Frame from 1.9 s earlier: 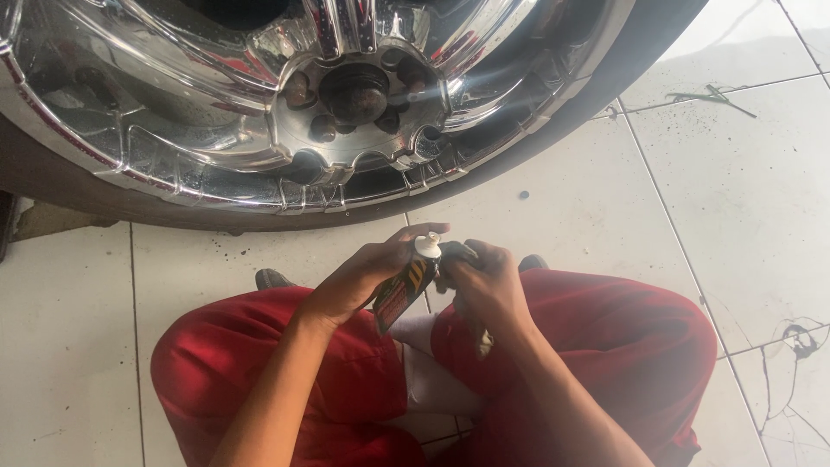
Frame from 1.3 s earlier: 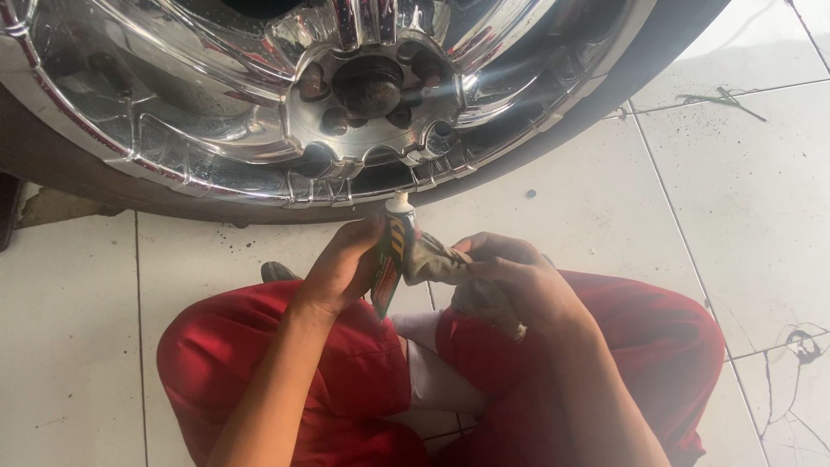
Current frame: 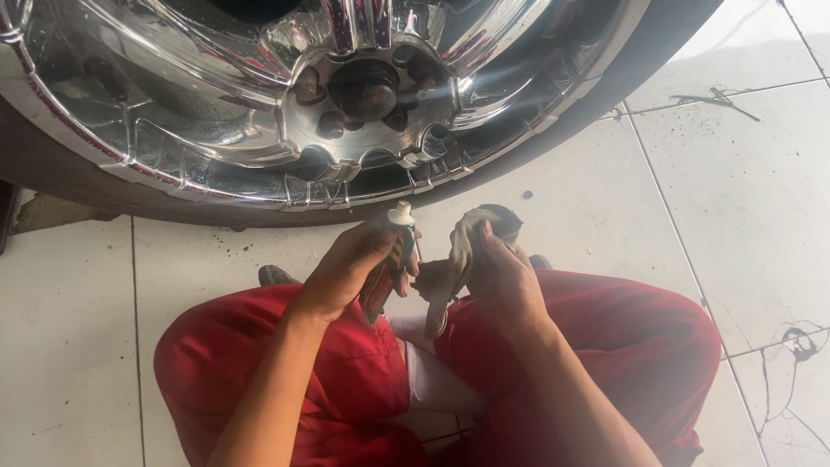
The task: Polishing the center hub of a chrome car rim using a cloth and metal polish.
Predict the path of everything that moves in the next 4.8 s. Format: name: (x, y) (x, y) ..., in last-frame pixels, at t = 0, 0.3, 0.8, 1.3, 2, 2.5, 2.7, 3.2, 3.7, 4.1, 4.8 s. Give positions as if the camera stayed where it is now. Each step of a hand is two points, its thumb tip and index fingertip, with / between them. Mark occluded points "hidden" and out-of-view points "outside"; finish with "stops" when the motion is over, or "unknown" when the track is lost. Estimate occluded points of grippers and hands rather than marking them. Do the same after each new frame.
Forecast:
metal polish tube with white nozzle: (389, 257) (383, 246) (339, 220) (320, 225) (329, 216) (370, 217) (369, 219) (371, 228) (372, 236) (371, 236) (330, 216)
dirty beige polishing cloth: (467, 246) (469, 243) (389, 186) (402, 193) (408, 200) (422, 210) (419, 213) (413, 223) (411, 228) (414, 225) (438, 211)
left hand: (389, 233)/(416, 241) (386, 216)/(403, 226) (318, 188)/(333, 180) (290, 189)/(311, 185) (316, 190)/(335, 187) (370, 219)/(385, 224) (374, 221)/(387, 224) (384, 235)/(387, 216) (381, 239)/(391, 239) (379, 240)/(391, 240) (342, 215)/(351, 211)
right hand: (487, 231)/(469, 227) (469, 232)/(458, 222) (404, 180)/(394, 176) (369, 211)/(370, 192) (385, 219)/(382, 203) (427, 220)/(414, 209) (421, 224)/(406, 218) (419, 236)/(402, 195) (419, 247)/(387, 207) (420, 245)/(398, 202) (432, 218)/(424, 209)

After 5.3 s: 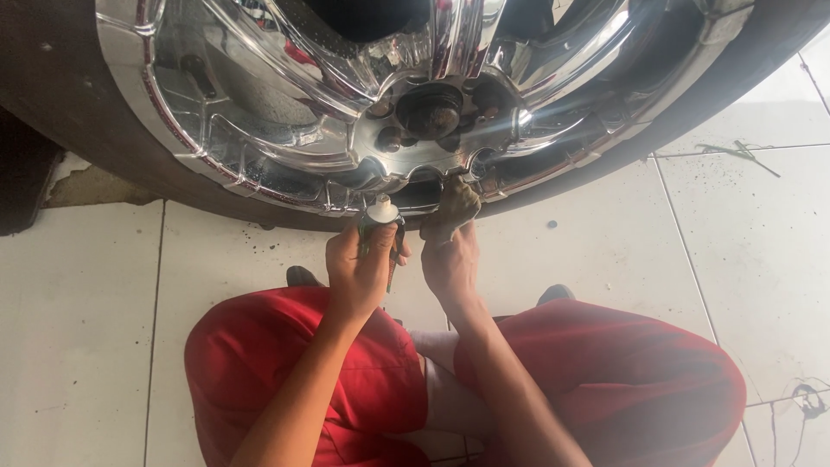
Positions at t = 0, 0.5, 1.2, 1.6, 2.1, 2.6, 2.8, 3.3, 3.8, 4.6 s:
dirty beige polishing cloth: (454, 205) (449, 208) (441, 210) (433, 211) (435, 209) (435, 211) (433, 211) (433, 211) (431, 211) (432, 218)
right hand: (436, 228)/(433, 214) (429, 231)/(424, 221) (405, 237)/(407, 232) (422, 228)/(414, 213) (448, 201)/(430, 192) (449, 199)/(425, 196) (444, 199)/(423, 189) (444, 203)/(422, 198) (439, 206)/(425, 198) (451, 196)/(435, 188)

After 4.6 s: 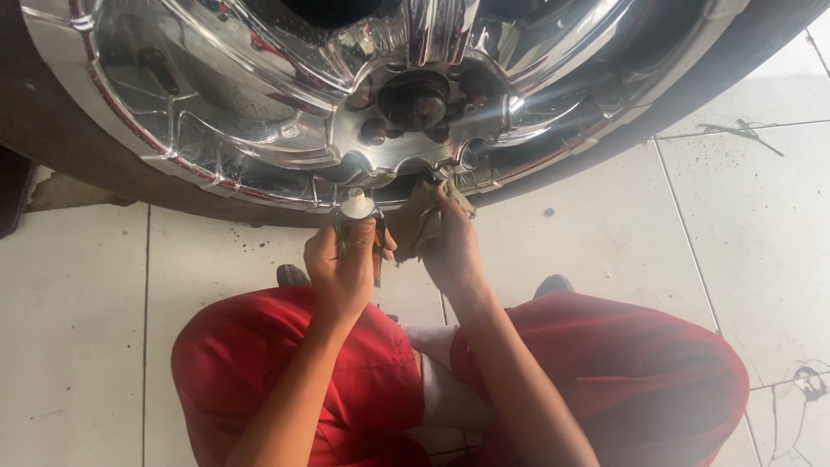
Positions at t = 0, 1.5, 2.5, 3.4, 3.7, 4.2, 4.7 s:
dirty beige polishing cloth: (424, 211) (419, 193) (418, 186) (428, 191) stops
right hand: (444, 189)/(427, 181) (444, 182)/(409, 179) (459, 179)/(427, 155) (393, 234)/(401, 220) (398, 231)/(397, 214) (409, 217)/(417, 199) (414, 215)/(422, 189)

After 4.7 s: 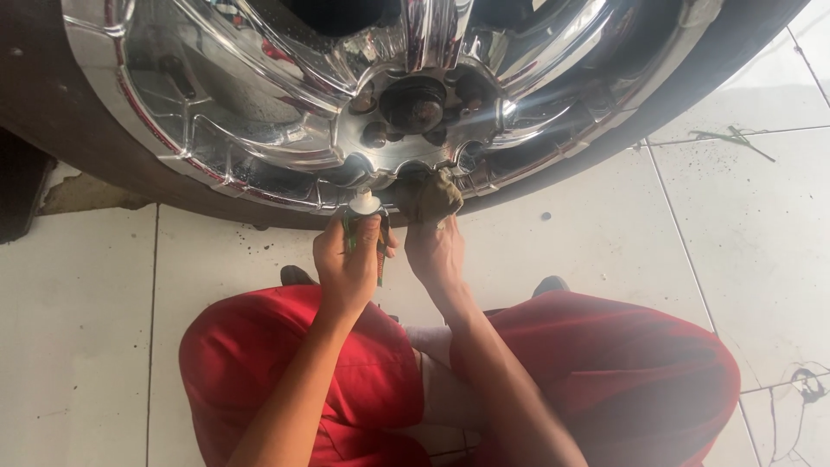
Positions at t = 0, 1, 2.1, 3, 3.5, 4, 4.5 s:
metal polish tube with white nozzle: (364, 221) (363, 221) (371, 220) (383, 224) stops
dirty beige polishing cloth: (429, 196) (445, 194) (441, 201) (444, 206) (444, 209) (454, 202) (453, 198)
left hand: (377, 217)/(383, 214) (374, 216)/(380, 206) (383, 219)/(388, 220) (395, 223)/(402, 223) stops
right hand: (415, 219)/(423, 194) (421, 212)/(424, 199) (433, 198)/(424, 196) (430, 209)/(415, 205) (446, 199)/(423, 200) (434, 201)/(428, 201) (444, 201)/(431, 193)

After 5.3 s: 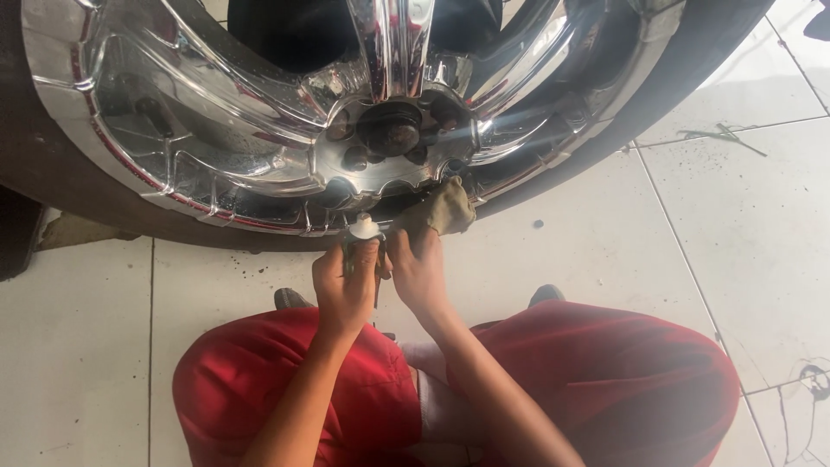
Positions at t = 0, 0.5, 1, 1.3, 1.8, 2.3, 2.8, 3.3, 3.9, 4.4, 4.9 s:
right hand: (396, 238)/(402, 234) (397, 240)/(397, 243) (405, 233)/(404, 230) (412, 227)/(415, 218) (414, 216)/(420, 206) (413, 229)/(419, 210) (408, 227)/(413, 221) (411, 226)/(416, 227) (409, 226)/(416, 210) (411, 225)/(416, 229) (409, 220)/(414, 221)

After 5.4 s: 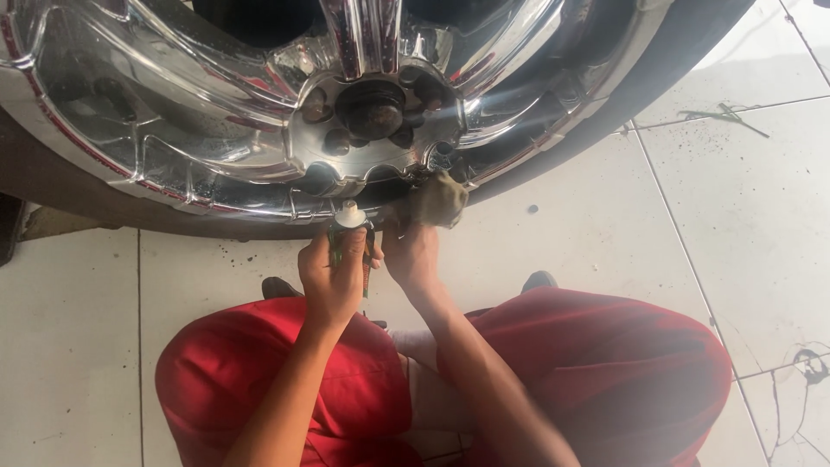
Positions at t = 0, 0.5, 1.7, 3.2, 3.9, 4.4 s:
dirty beige polishing cloth: (434, 200) (433, 204) (434, 177) (451, 173) stops
right hand: (390, 215)/(393, 213) (394, 221)/(394, 215) (424, 189)/(423, 181) (422, 196)/(420, 189) (413, 204)/(404, 202) (418, 196)/(419, 197)

